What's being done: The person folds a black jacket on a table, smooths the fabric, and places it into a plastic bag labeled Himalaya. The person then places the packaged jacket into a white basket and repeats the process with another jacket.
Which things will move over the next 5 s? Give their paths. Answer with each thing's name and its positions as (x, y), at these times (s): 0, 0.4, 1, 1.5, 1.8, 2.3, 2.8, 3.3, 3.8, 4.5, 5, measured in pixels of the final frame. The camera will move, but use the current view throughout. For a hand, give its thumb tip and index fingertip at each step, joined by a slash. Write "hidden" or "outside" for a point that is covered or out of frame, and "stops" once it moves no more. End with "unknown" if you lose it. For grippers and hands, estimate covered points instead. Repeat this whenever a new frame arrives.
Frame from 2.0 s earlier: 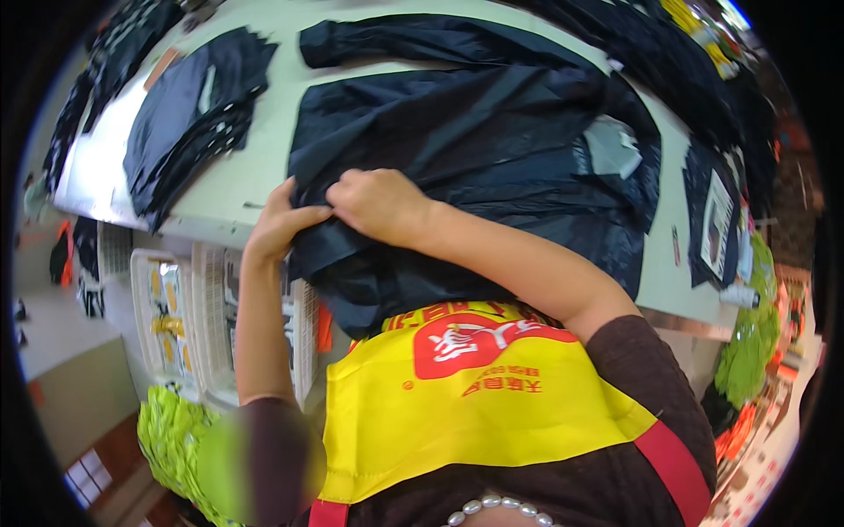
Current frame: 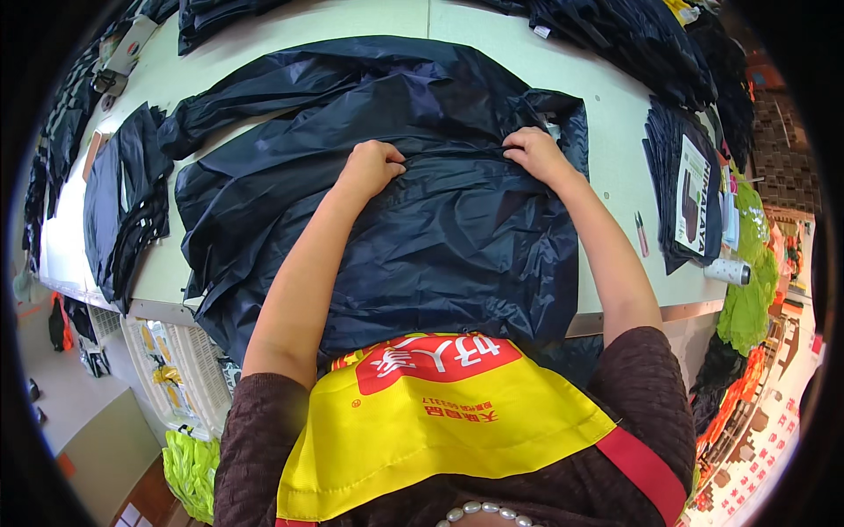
black jacket: (415, 191) (417, 192) (412, 188) (356, 217) (326, 233) (303, 235) (303, 238) (301, 228) (307, 225) (294, 244) (341, 216)
left hand: (400, 168)/(399, 157) (401, 171)/(394, 164) (405, 169)/(394, 160) (297, 240)/(290, 232) (214, 282)/(213, 273) (208, 275)/(205, 273) (203, 275)/(201, 268) (204, 281)/(211, 267) (211, 276)/(216, 268) (210, 281)/(205, 275) (212, 281)/(208, 277)
right hand: (508, 152)/(507, 145) (516, 174)/(512, 173) (511, 148)/(518, 144) (493, 147)/(500, 133) (300, 224)/(286, 206) (309, 219)/(313, 212) (298, 208)/(303, 201) (310, 205)/(308, 197) (312, 204)/(314, 193) (215, 283)/(216, 273) (214, 295)/(215, 278)

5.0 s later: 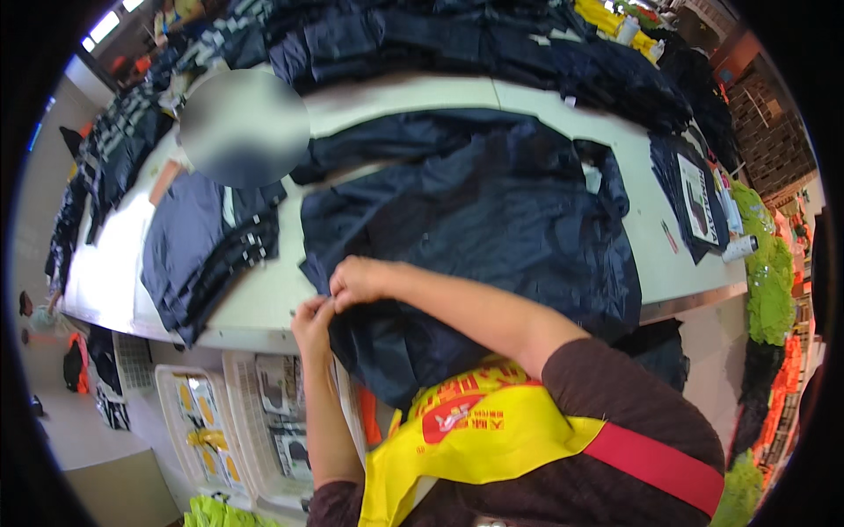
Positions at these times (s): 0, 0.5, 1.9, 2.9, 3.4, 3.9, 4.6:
black jacket: (468, 237) (461, 234) (503, 342) (575, 187) (511, 201) (513, 221) (542, 179)
left hand: (331, 304)/(325, 301) (280, 291)/(260, 285) (229, 486)/(198, 424) outside unknown
right hand: (338, 313)/(336, 300) (511, 227)/(516, 201) (541, 200)/(581, 133) (649, 265)/(626, 269) (637, 284)/(640, 279) (603, 202)/(612, 187) (603, 286)/(606, 246)

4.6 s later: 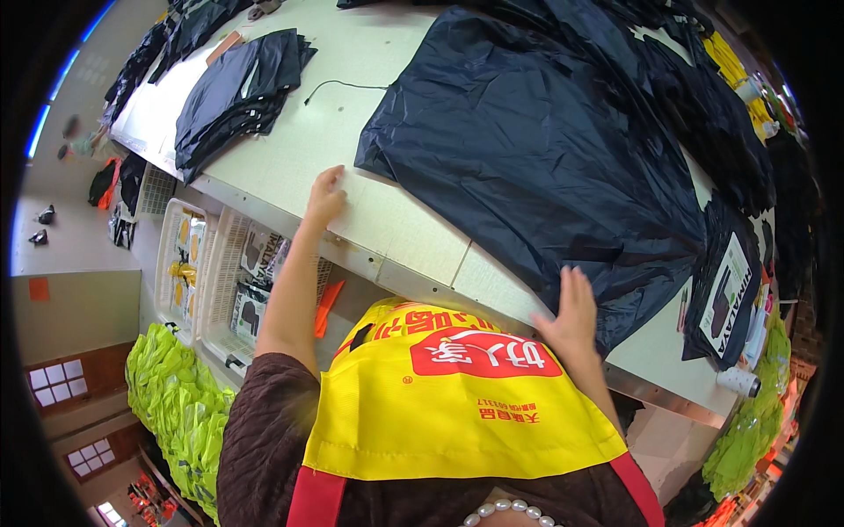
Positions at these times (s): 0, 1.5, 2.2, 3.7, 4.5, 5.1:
black jacket: (541, 158) (496, 156) (492, 152) (540, 168) (529, 175) (494, 172)
left hand: (340, 187)/(341, 163) (373, 227)/(358, 187) (426, 15)/(411, 24) (377, 147)/(364, 116) (496, 223)/(514, 204) (501, 326)/(534, 305)
right hand: (551, 308)/(577, 269) (538, 286)/(573, 267) (618, 106)/(642, 88) (701, 211)/(698, 223) (599, 347)/(577, 348) (513, 292)/(528, 291)

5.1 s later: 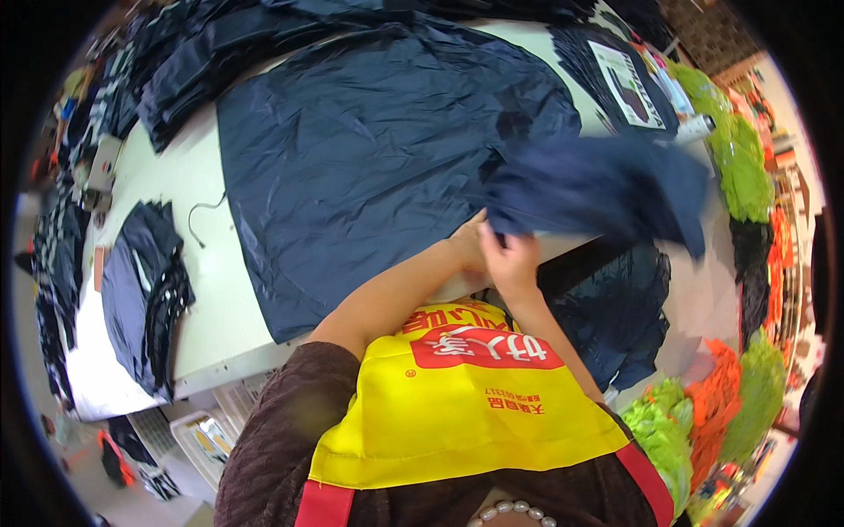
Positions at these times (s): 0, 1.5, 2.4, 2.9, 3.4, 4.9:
black jacket: (389, 165) (396, 178) (380, 191) (384, 185) (387, 196) (383, 188)
left hand: (502, 267)/(508, 230) (221, 304)/(229, 301) (258, 312)/(259, 291) (315, 361)/(304, 322) (266, 351)/(263, 338) (372, 124)/(366, 110)
right hand: (488, 232)/(497, 221) (535, 152)/(538, 152) (481, 244)/(463, 206) (525, 227)/(496, 208) (541, 203)/(524, 196) (384, 12)/outside

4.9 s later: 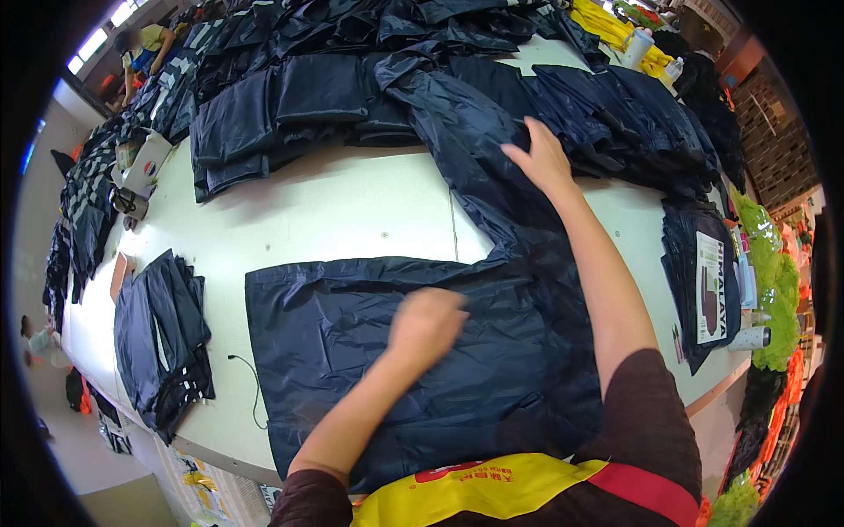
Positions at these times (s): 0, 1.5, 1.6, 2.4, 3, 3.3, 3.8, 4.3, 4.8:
black jacket: (442, 362) (433, 372) (434, 370) (428, 363) (431, 353) (435, 361) (437, 352) (412, 426) (426, 439)
left hand: (456, 317)/(455, 299) (293, 340)/(295, 342) (298, 336)/(299, 338) (266, 372)/(270, 367) (242, 287)/(234, 267) (333, 337)/(318, 309) (282, 272)/(260, 251) (254, 414)/(250, 406) (292, 441)/(272, 414)
right hand: (511, 147)/(534, 123) (506, 299)/(509, 258) (494, 302)/(498, 262) (463, 314)/(470, 275) (464, 316)/(472, 276) (450, 313)/(457, 267) (528, 250)/(536, 214) (556, 418)/(552, 417) (398, 461)/(385, 425)

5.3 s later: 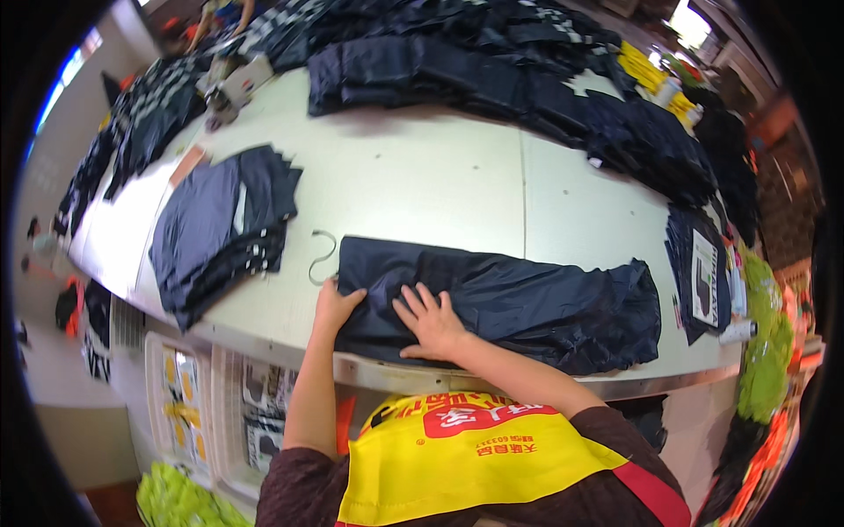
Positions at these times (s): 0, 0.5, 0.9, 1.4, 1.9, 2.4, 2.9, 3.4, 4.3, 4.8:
black jacket: (494, 303) (529, 307) (515, 315) (505, 313) (524, 301) (580, 307) (561, 307) (498, 278) (463, 275) (467, 290)
folded black rain pants: (557, 100) (557, 100) (557, 100) (552, 102) (576, 184) (504, 293) (499, 295) hidden hidden hidden
left hand: (358, 292)/(339, 279) (460, 291)/(459, 280) (471, 315)/(465, 306) (453, 317)/(446, 308) (491, 323)/(464, 294) (495, 341)/(505, 304) (485, 323)/(487, 270) (491, 315)/(482, 270) (467, 309)/(456, 261) (454, 331)/(452, 295)
right hand: (406, 352)/(399, 301) (409, 347)/(403, 326) (552, 157)/(555, 146) (545, 114)/(542, 104) (615, 220)/(609, 190) (538, 326)/(521, 317) (643, 302)/(633, 306) (448, 317)/(457, 281) (523, 331)/(522, 319) (432, 252)/(442, 215)

